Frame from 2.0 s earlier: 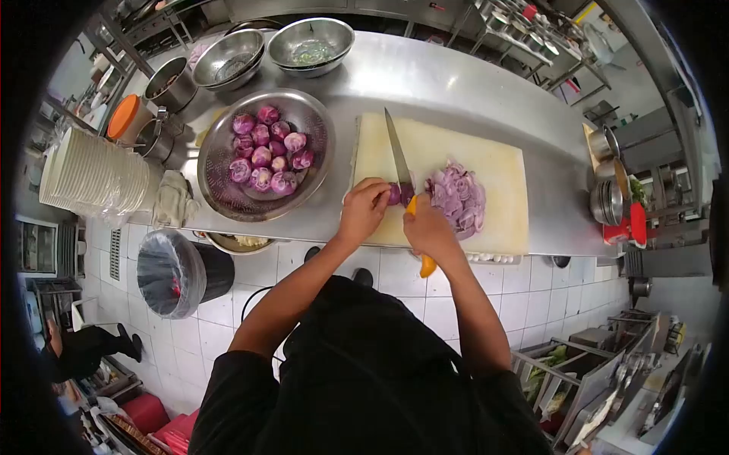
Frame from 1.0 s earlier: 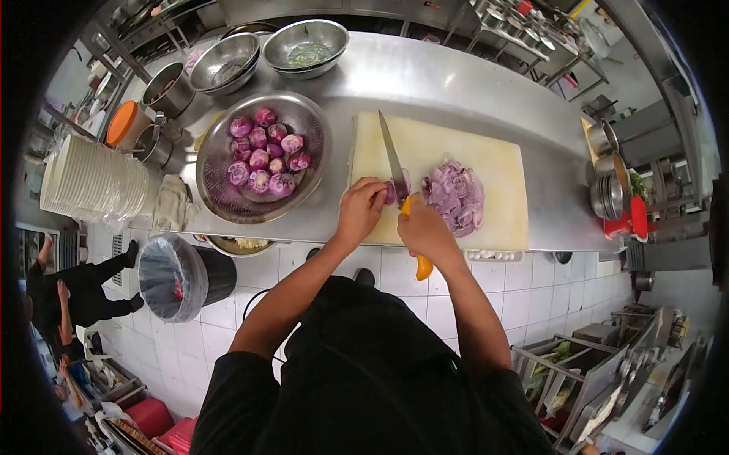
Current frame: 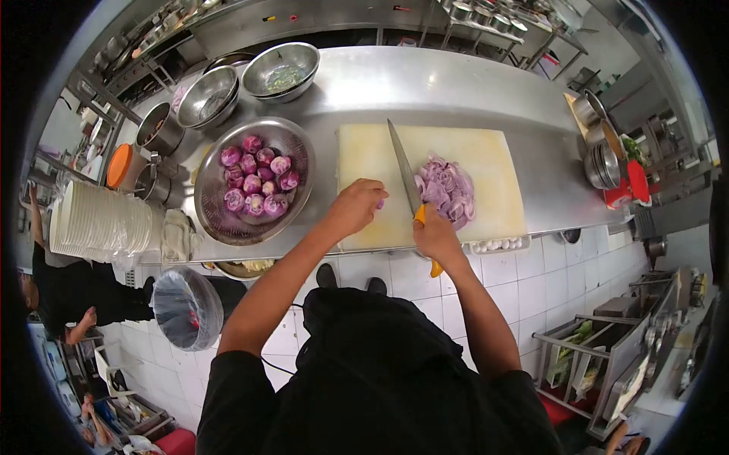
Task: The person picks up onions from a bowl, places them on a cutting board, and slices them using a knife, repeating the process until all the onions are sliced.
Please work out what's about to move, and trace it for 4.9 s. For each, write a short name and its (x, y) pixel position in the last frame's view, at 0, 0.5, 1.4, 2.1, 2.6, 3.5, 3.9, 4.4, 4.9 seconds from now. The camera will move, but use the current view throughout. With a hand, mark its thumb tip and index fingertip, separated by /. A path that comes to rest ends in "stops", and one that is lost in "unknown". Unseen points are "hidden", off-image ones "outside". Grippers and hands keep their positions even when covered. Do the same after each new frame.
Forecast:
knife with yellow handle: (413, 196) (395, 202) (389, 197) (386, 198) (391, 202) (407, 180) (382, 208) (405, 170) (405, 165)
left hand: (375, 200)/(384, 195) (377, 196)/(378, 197) (379, 197)/(380, 197) (379, 197)/(382, 198) (379, 196)/(382, 198) (385, 199)/(381, 191) (277, 176)/(273, 164) (355, 189)/(346, 176) (407, 188)/(406, 181)
right hand: (417, 223)/(426, 213) (401, 227)/(408, 222) (395, 224)/(400, 217) (391, 224)/(398, 215) (401, 229)/(403, 221) (405, 207)/(414, 202) (388, 234)/(397, 225) (414, 210)/(422, 194) (417, 220)/(426, 202)

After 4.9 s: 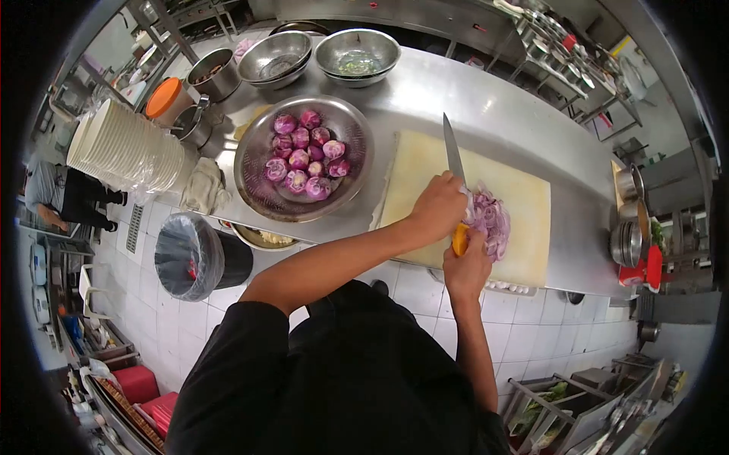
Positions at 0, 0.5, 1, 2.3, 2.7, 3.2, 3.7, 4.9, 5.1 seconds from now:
knife with yellow handle: (459, 191) (444, 199) (432, 210) (439, 211) (455, 216) (450, 216) (435, 216) (430, 211) (427, 208)
small pale red onion: (316, 168) (316, 168) hidden hidden hidden (418, 207) stops
left hand: (455, 214)/(456, 207) (458, 200)/(460, 193) (313, 197)/(328, 180) (322, 155)/(321, 147) (319, 150)/(317, 146) (424, 208)/(422, 206) (414, 210)/(416, 202) (407, 207)/(410, 202) (406, 211)/(410, 206)
right hand: (454, 247)/(468, 233) (435, 238)/(450, 224) (429, 240)/(436, 220) (437, 240)/(444, 225) (452, 246)/(460, 233) (450, 242)/(460, 224) (435, 243)/(447, 211) (427, 236)/(440, 199) (426, 235)/(438, 197)

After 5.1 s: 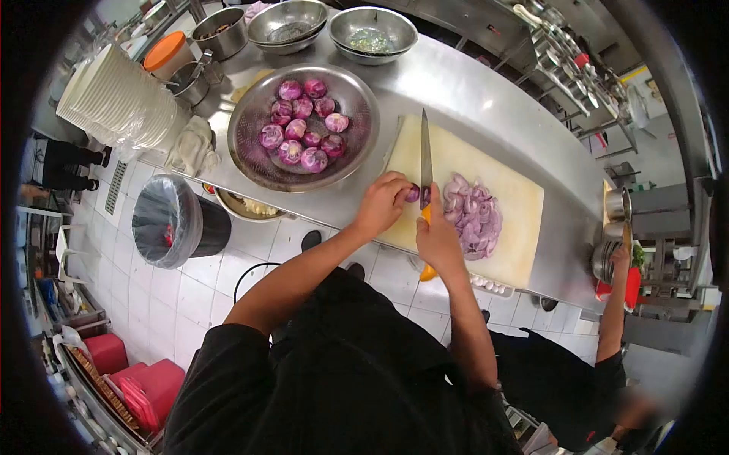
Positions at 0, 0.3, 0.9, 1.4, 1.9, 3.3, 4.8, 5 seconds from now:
knife with yellow handle: (426, 195) (423, 192) (417, 193) (431, 196) (440, 204) (434, 207) stops
small pale red onion: (411, 193) (414, 194) (413, 195) (414, 196) (413, 199) (422, 203) stops
left hand: (403, 195)/(408, 190) (405, 193)/(409, 187) (405, 192)/(409, 186) (413, 192)/(421, 185) (416, 194)/(411, 197) (419, 197)/(420, 197) stops
right hand: (421, 222)/(439, 185) (418, 222)/(436, 185) (412, 224)/(430, 184) (424, 230)/(442, 193) (430, 236)/(454, 202) (429, 237)/(447, 197) stops

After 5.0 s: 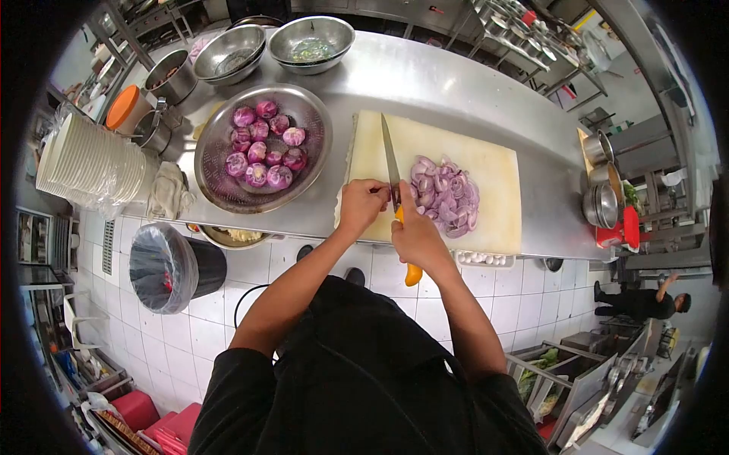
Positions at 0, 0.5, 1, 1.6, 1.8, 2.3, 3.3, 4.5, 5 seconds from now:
knife with yellow handle: (396, 196) (398, 199) (396, 200) (414, 184) (402, 183) (417, 193) (414, 190) (379, 186) (393, 183)
small dark red onion: (273, 158) (273, 158) (273, 158) (273, 158) (273, 158) (275, 157) (380, 192) (374, 184) (367, 188)
left hand: (386, 189)/(387, 191) (384, 188)/(387, 193) (384, 189)/(387, 192) (393, 191)/(391, 185) (387, 197)/(385, 184) (269, 168)/(277, 149) (381, 197)/(383, 187) (370, 193)/(370, 179) (368, 201)/(367, 183)
right hand: (399, 224)/(407, 184) (400, 226)/(409, 186) (396, 233)/(407, 190) (414, 208)/(422, 174) (401, 212)/(415, 176) (417, 221)/(429, 188) (408, 220)/(425, 204) (380, 219)/(389, 211) (391, 213)/(400, 210)

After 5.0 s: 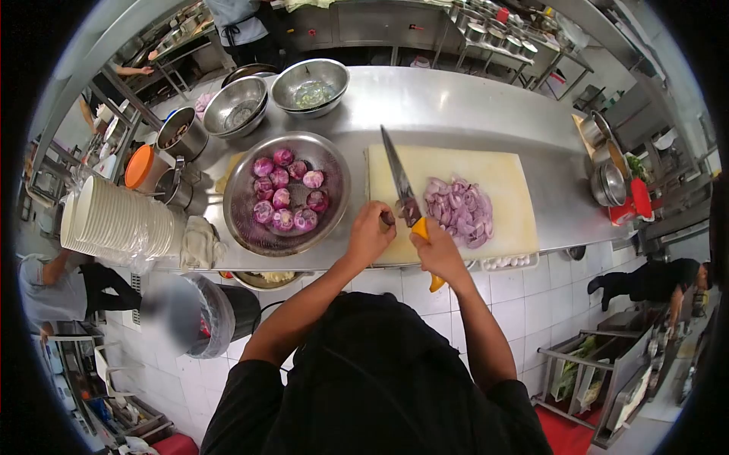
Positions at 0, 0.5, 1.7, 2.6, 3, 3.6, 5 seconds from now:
knife with yellow handle: (411, 209) (452, 215) (434, 223) (417, 212) (418, 217) (414, 213) (434, 218)
small dark red onion: (388, 217) hidden (402, 224) (406, 219) (405, 219) stops
left hand: (391, 228)/(388, 212) (397, 198)/(399, 178) (400, 230)/(400, 218) (402, 220)/(401, 216) stops
right hand: (414, 237)/(422, 233) (450, 241)/(456, 241) (436, 248)/(444, 239) (418, 236)/(427, 235) (415, 237)/(425, 234) (412, 237)/(423, 233) (432, 240)/(441, 234)

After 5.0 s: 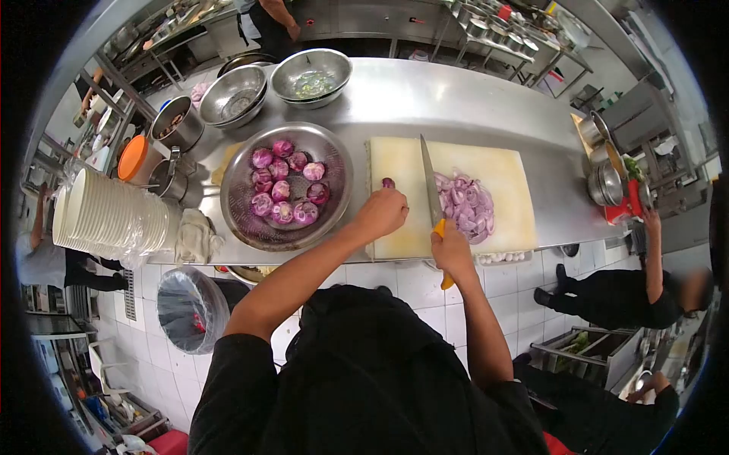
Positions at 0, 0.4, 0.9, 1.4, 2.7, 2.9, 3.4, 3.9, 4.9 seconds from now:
knife with yellow handle: (436, 213) (422, 218) (418, 212) (415, 208) (411, 216) (425, 216) (421, 217) (412, 203) (412, 207)
red onion half: (387, 184) (387, 184) (387, 184) (387, 184) (388, 185) (391, 194) (401, 211) stops
left hand: (404, 211)/(400, 211) (407, 213)/(405, 219) (409, 213)/(409, 217) (410, 213)/(408, 216) (391, 186)/(390, 177) (392, 197)/(392, 189) (400, 212)/(399, 207) stops
right hand: (434, 235)/(443, 230) (422, 240)/(430, 238) (414, 237)/(423, 231) (414, 230)/(421, 223) (409, 240)/(415, 237) (421, 241)/(429, 236) (420, 238)/(432, 233) (412, 225)/(422, 216) (413, 226)/(421, 222)

